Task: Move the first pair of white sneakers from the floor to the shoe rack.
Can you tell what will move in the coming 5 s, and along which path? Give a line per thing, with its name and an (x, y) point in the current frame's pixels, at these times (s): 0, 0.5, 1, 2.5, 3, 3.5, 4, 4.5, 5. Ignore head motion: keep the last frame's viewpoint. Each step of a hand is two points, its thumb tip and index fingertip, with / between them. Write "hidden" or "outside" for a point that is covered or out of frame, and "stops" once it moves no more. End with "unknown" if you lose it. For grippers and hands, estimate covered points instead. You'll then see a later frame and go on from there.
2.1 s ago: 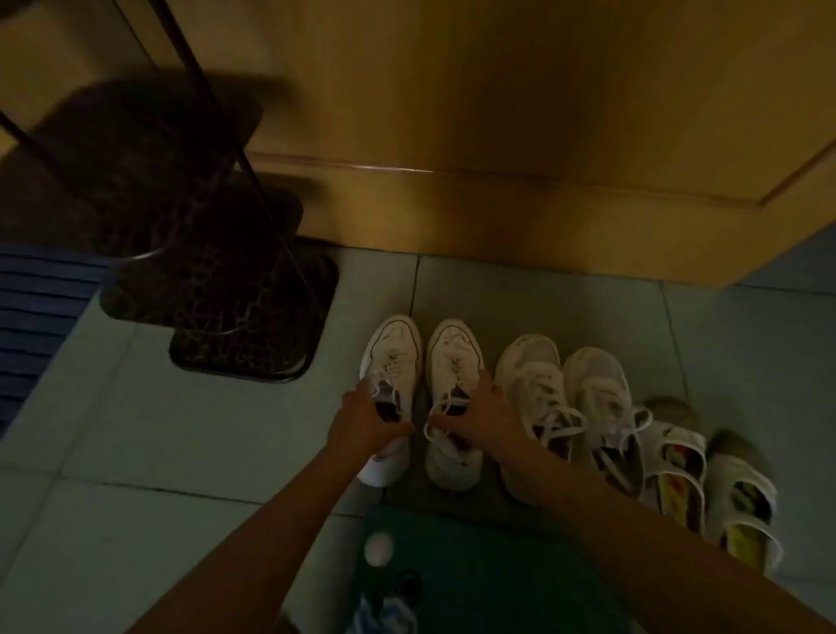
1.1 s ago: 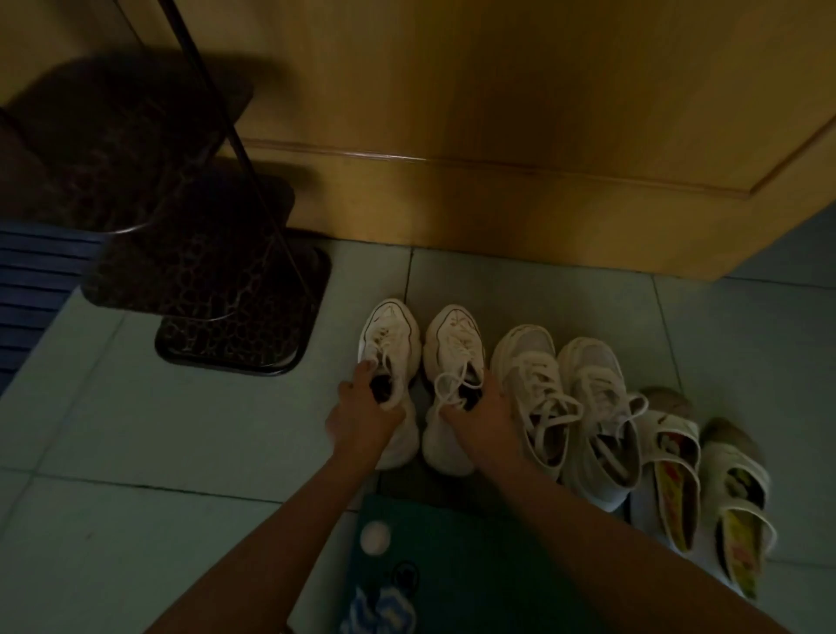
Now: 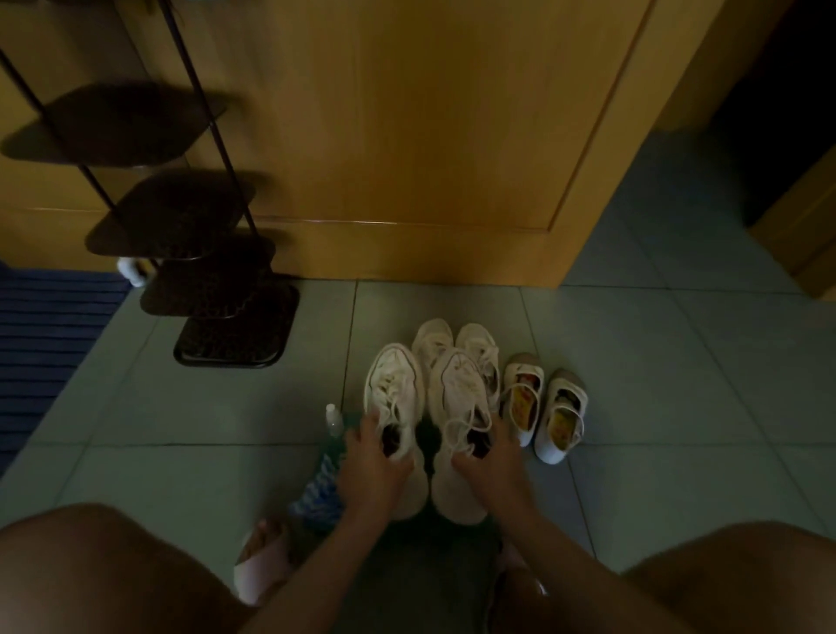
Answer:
white sneaker with black trim: (395, 426) (392, 477) stops
white sneaker with black trim: (460, 431) (454, 482) stops
blue and white striped cloth: (320, 494) (320, 494) (320, 494) (307, 417) (320, 404) (330, 399) (327, 412) stops
small clear bottle with white cap: (333, 424) (333, 424) (333, 424) (353, 372) (418, 376) (429, 372) hidden hidden hidden
left hand: (413, 443)/(379, 415) (409, 498)/(379, 460) (414, 503)/(376, 466) (307, 408)/(316, 428) (320, 396)/(327, 415) (332, 392)/(336, 399) (328, 403)/(331, 410) stops
right hand: (455, 445)/(471, 417) (446, 502)/(466, 467) (429, 511)/(472, 449) (358, 342)/(349, 357) (412, 353)/(401, 358) (418, 336)/(423, 373) (388, 384)/(409, 402) (381, 390)/(404, 411) (382, 392)/(398, 411)

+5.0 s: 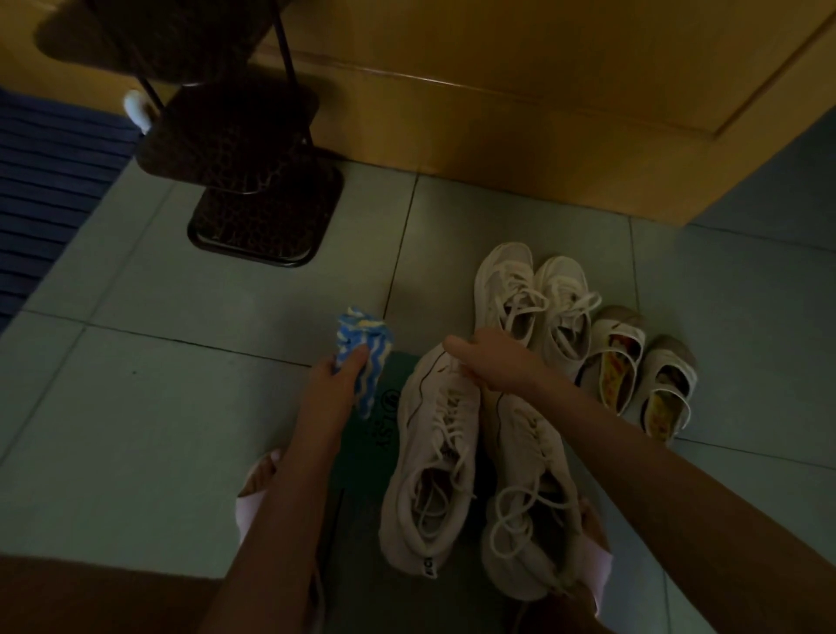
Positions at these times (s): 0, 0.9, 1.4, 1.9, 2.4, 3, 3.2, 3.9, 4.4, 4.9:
blue and white striped cloth: (363, 352) (361, 353) (360, 350) (363, 354) (362, 355) (360, 355) (356, 357) (350, 354) (332, 353) (312, 342)
left hand: (366, 346)/(367, 352) (363, 348)/(365, 349) (363, 347)/(366, 352) (365, 349)/(365, 358) (369, 345)/(363, 360) (363, 352)/(365, 358) (360, 351)/(361, 360) (351, 351)/(352, 353) (332, 345)/(338, 355) (314, 338)/(325, 352)
right hand: (443, 337)/(463, 369) (459, 330)/(487, 362) (533, 303)/(557, 352) (547, 347)/(585, 390) (575, 350)/(595, 410) (571, 355)/(596, 400) (547, 342)/(580, 384) (463, 315)/(490, 352) (449, 331)/(485, 364) (415, 313)/(416, 309)

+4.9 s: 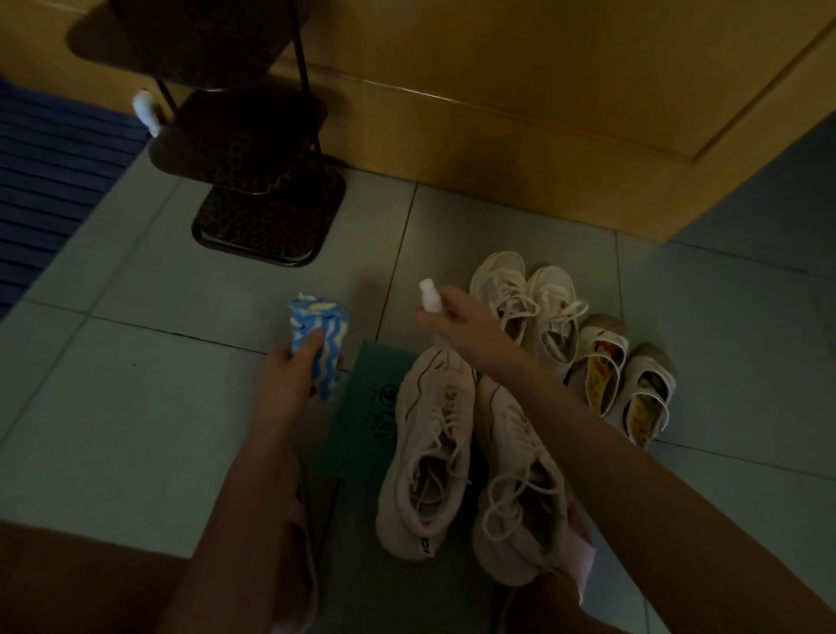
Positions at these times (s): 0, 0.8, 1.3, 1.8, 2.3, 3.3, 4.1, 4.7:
blue and white striped cloth: (320, 335) (310, 310) (458, 295) (416, 362) (484, 377) (451, 335) (447, 340) (458, 339)
small clear bottle with white cap: (434, 306) (359, 378) stops
left hand: (322, 331)/(331, 345) (315, 305)/(321, 319) (433, 321)/(442, 330) (454, 408)/(423, 381) (446, 408)/(415, 383) stops
right hand: (418, 310)/(418, 307) (368, 362)/(370, 316) (464, 297)/(466, 278) (441, 376)/(419, 357) (507, 380)/(480, 369) (452, 329)/(457, 311) (448, 339)/(448, 322) (459, 346)/(462, 328)

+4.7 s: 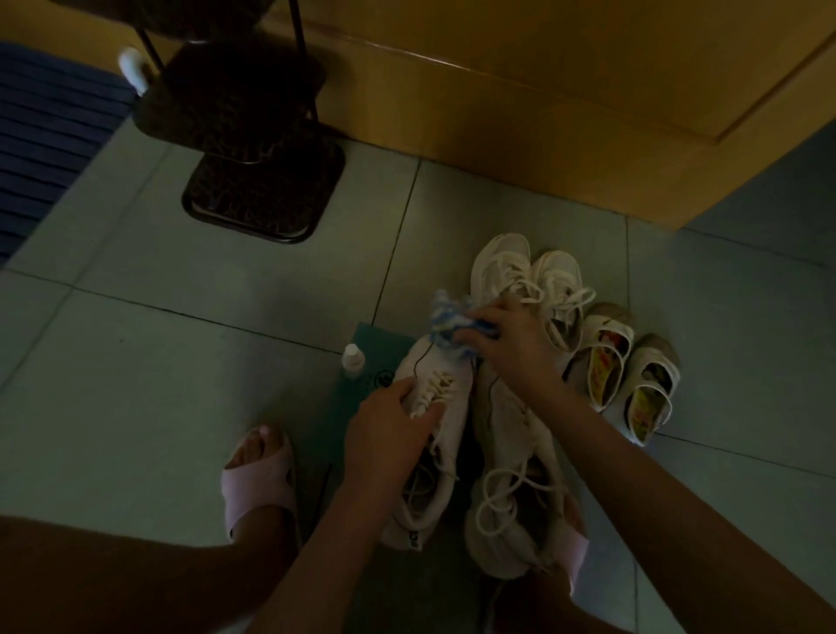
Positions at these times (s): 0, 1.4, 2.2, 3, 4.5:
white sneaker with black trim: (436, 438) (434, 437) (421, 438) stops
blue and white striped cloth: (457, 325) (445, 330) (460, 345) (425, 327) (449, 429)
left hand: (441, 397)/(412, 371) (441, 395)/(410, 372) (419, 397)/(408, 381) (405, 394)/(403, 387) (414, 399)/(407, 390)
right hand: (458, 333)/(461, 314) (457, 340)/(459, 332) (464, 370)/(452, 393) (434, 330)/(428, 308) (458, 427)/(444, 423)

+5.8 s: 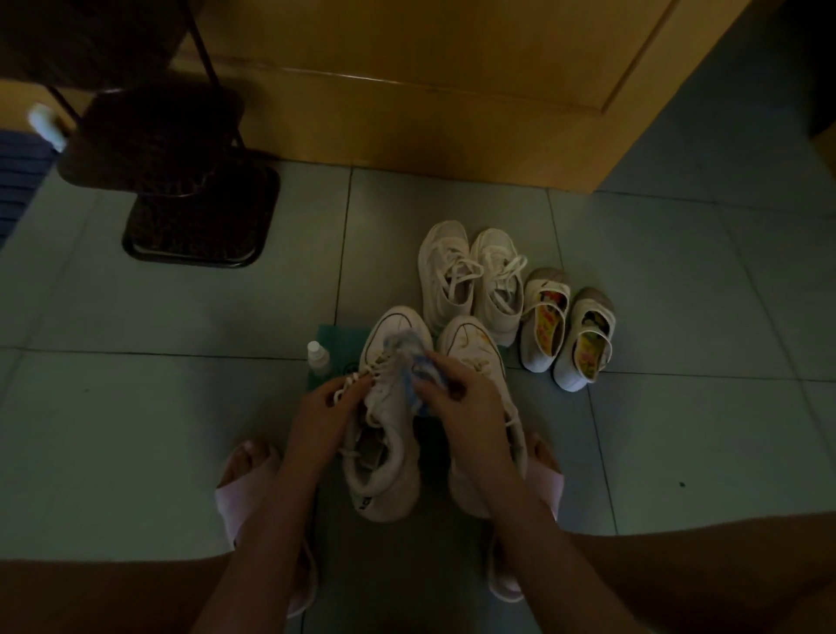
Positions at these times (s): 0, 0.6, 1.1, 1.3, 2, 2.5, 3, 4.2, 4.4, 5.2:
blue and white striped cloth: (415, 365) (400, 445) (394, 357) (384, 399) (412, 373) (406, 411) (426, 321) (413, 309) (407, 321) (401, 311)
left hand: (365, 376)/(370, 379) (353, 373)/(356, 375) (363, 375)/(371, 384) (360, 375)/(368, 388) (350, 375)/(361, 381) (352, 390)/(352, 391) (394, 371)/(376, 369) (391, 322)/(402, 310) (384, 344)/(398, 326) (386, 326)/(397, 309)
right hand: (419, 380)/(421, 349) (381, 479)/(381, 454) (388, 379)/(393, 355) (378, 431)/(380, 407) (400, 390)/(405, 373) (398, 423)/(405, 400) (419, 323)/(417, 316) (387, 377)/(423, 340) (386, 372)/(411, 342) (379, 381)/(419, 337)

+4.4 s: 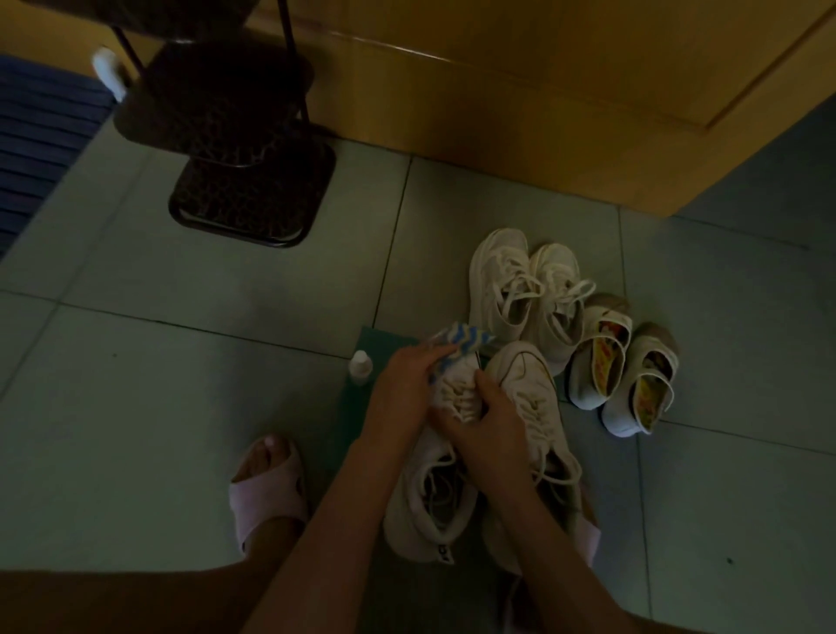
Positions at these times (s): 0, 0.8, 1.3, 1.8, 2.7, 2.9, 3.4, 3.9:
blue and white striped cloth: (462, 341) (456, 328) (413, 397) (456, 336) (428, 377) (422, 402) (402, 445) (442, 340)
left hand: (434, 363)/(451, 344) (439, 343)/(452, 325) (417, 421)/(416, 392) (441, 355)/(453, 335) (416, 403)/(422, 374) (416, 433)/(421, 408) (396, 466)/(401, 437) (417, 359)/(434, 335)
right hand: (435, 398)/(465, 366) (425, 406)/(473, 360) (422, 412)/(471, 363) (424, 405)/(471, 361) (415, 413)/(466, 367) (420, 416)/(468, 369) (410, 419)/(458, 370) (434, 421)/(462, 379)

